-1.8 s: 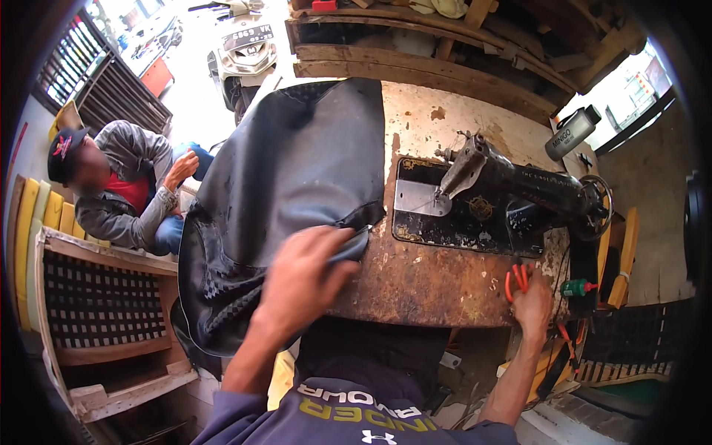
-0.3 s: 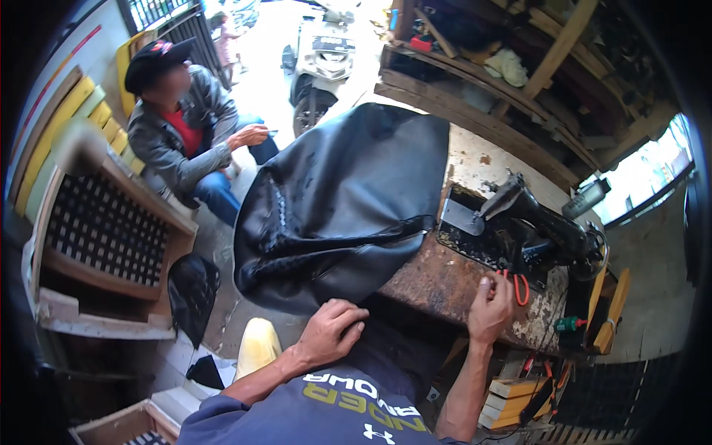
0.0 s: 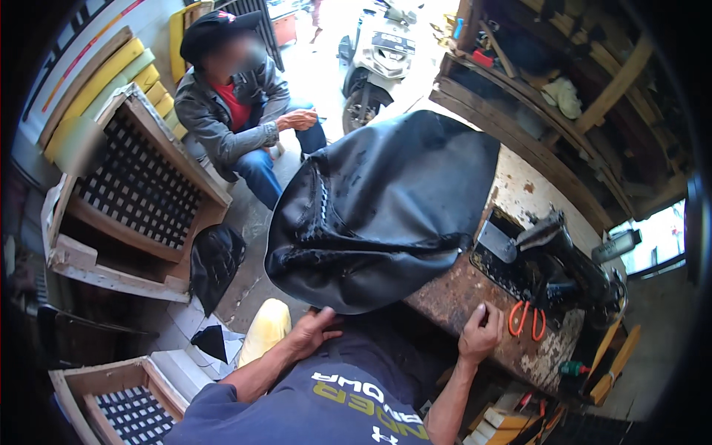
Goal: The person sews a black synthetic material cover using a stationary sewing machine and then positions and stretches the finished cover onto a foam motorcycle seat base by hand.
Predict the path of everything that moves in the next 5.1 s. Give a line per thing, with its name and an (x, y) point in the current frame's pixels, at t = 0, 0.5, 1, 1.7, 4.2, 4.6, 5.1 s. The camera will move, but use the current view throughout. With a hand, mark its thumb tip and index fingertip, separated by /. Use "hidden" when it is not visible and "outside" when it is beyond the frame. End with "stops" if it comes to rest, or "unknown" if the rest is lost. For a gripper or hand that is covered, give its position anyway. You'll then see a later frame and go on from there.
black synthetic leather seat cover: (378, 211) (385, 202) (475, 265) (405, 303) (275, 308) (279, 312) (291, 311)
left hand: (326, 304)/(337, 302) (260, 255)/(276, 245) (161, 349)/(237, 315) (131, 366)/(166, 338) (267, 351)/(271, 347) (238, 306)/(244, 305) (227, 294)/(223, 294)
right hand: (483, 308)/(485, 305) (469, 312)/(469, 312) (453, 303)/(457, 307) (453, 300)/(461, 302) (317, 326)/(323, 320) (333, 343)/(334, 340) (359, 339)/(360, 335)

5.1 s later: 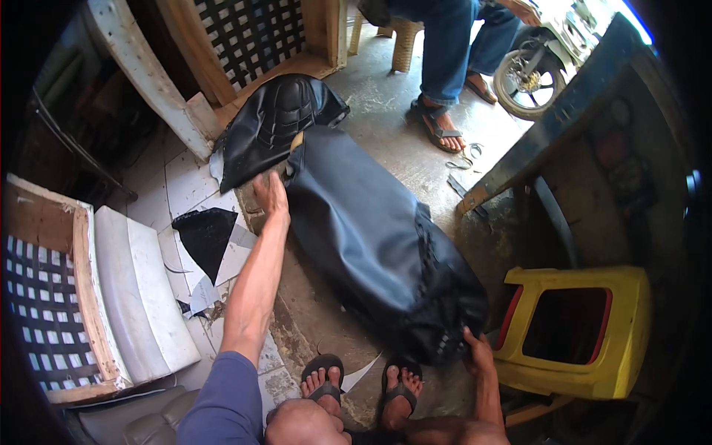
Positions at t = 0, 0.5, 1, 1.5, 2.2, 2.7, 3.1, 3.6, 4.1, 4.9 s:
black synthetic leather seat cover: (380, 243) (374, 276) (336, 283) (331, 282) (382, 270) (380, 266) (378, 265) (365, 271) (368, 272) (375, 271)
yellow foam motorcycle seat base: hidden hidden hidden (404, 239) (495, 208) stops
left hand: (284, 168)/(271, 170) (287, 215)/(269, 201) (217, 304)/(212, 301) (198, 244)/(192, 232) (423, 228)/(432, 220) (417, 220)/(425, 215) (413, 212)/(405, 214) (415, 225)/(410, 224) (423, 219)/(410, 225) (425, 206)/(423, 203)
right hand: (468, 330)/(465, 324) (506, 308)/(515, 303) (478, 226)/(472, 232) (437, 242)/(430, 243) (438, 264)/(449, 249) (445, 267)/(453, 255) (432, 268)/(442, 256) (439, 262)/(433, 260) (439, 257)/(430, 255) (450, 251)/(444, 255)

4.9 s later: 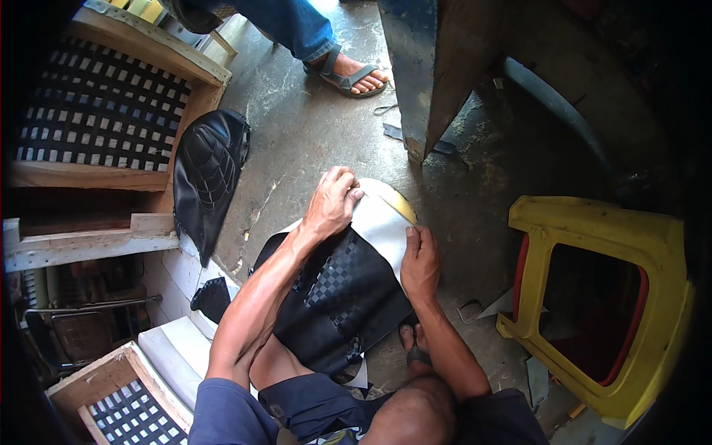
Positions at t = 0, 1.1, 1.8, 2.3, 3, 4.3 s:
black synthetic leather seat cover: (332, 295) (334, 285) (340, 274) (346, 280) (342, 269) (338, 279)
left hand: (358, 190)/(355, 187) (355, 221)/(362, 190) (383, 179)/(375, 176) (384, 179)/(371, 183) (359, 183)/(355, 196) (258, 246)/(274, 255)
right hand: (411, 228)/(410, 231) (393, 240)/(407, 225) (416, 217)/(418, 220) (423, 223)/(404, 229) (375, 226)/(414, 201) (334, 187)/(351, 191)

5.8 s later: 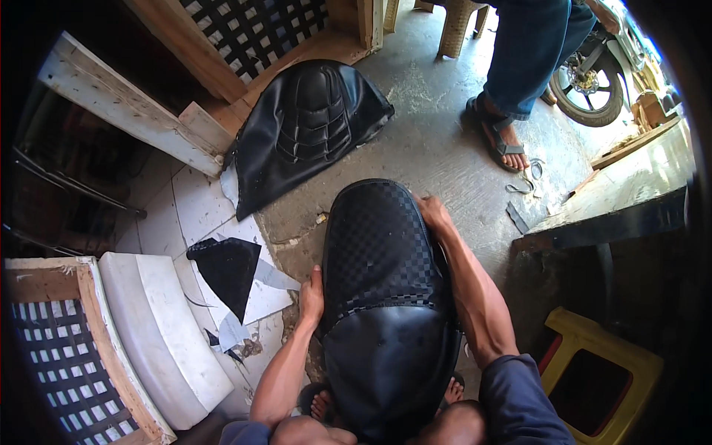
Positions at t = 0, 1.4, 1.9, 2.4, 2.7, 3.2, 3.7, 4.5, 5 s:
black synthetic leather seat cover: (387, 311) (379, 304) (376, 309) (381, 322) (382, 323) (379, 319) (369, 315) (354, 314) (347, 330)
left hand: (310, 267)/(323, 283) (336, 235)/(322, 231) (307, 320)/(316, 319) (296, 326)/(308, 327) (295, 332)/(299, 345) (295, 323)/(310, 329) (302, 319)/(313, 320) (364, 366)/(374, 358) (343, 377)/(349, 379)
right hand: (408, 184)/(413, 200) (412, 261)/(425, 251) (437, 312)/(439, 309) (450, 327)/(441, 329) (453, 333)/(444, 337) (449, 313)/(443, 327) (433, 315)/(428, 322) (341, 251)/(349, 246) (322, 319)/(311, 298)

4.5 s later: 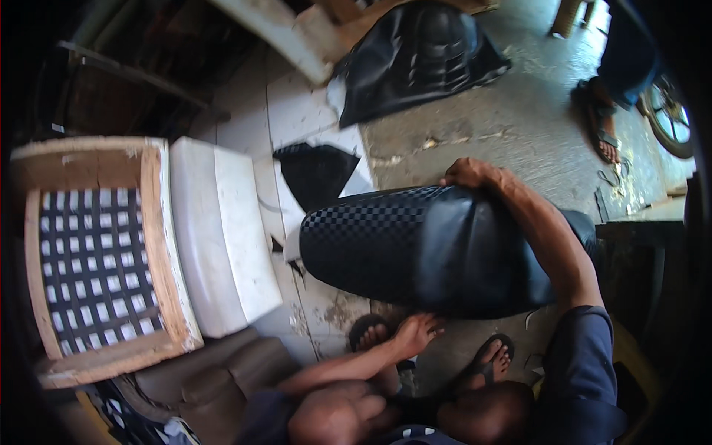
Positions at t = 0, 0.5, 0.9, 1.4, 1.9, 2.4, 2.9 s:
black synthetic leather seat cover: (439, 250) (444, 255) (468, 257) (435, 277) (473, 276) (475, 292) (462, 288)
yellow foam motorcycle seat base: hidden hidden hidden (520, 187) (535, 198) (518, 218) (518, 218)
left hand: (428, 310)/(439, 305) (418, 309)/(420, 314) (323, 242)/(320, 246) (305, 340)/(308, 340) (492, 223)/(521, 181) (461, 236)/(472, 220) (484, 227)/(491, 206)
right hand: (444, 183)/(450, 182) (421, 238)/(418, 211) (587, 260)/(603, 256) (530, 236)/(540, 217) (518, 239)/(535, 215) (505, 273)/(512, 246) (512, 244)/(523, 230)

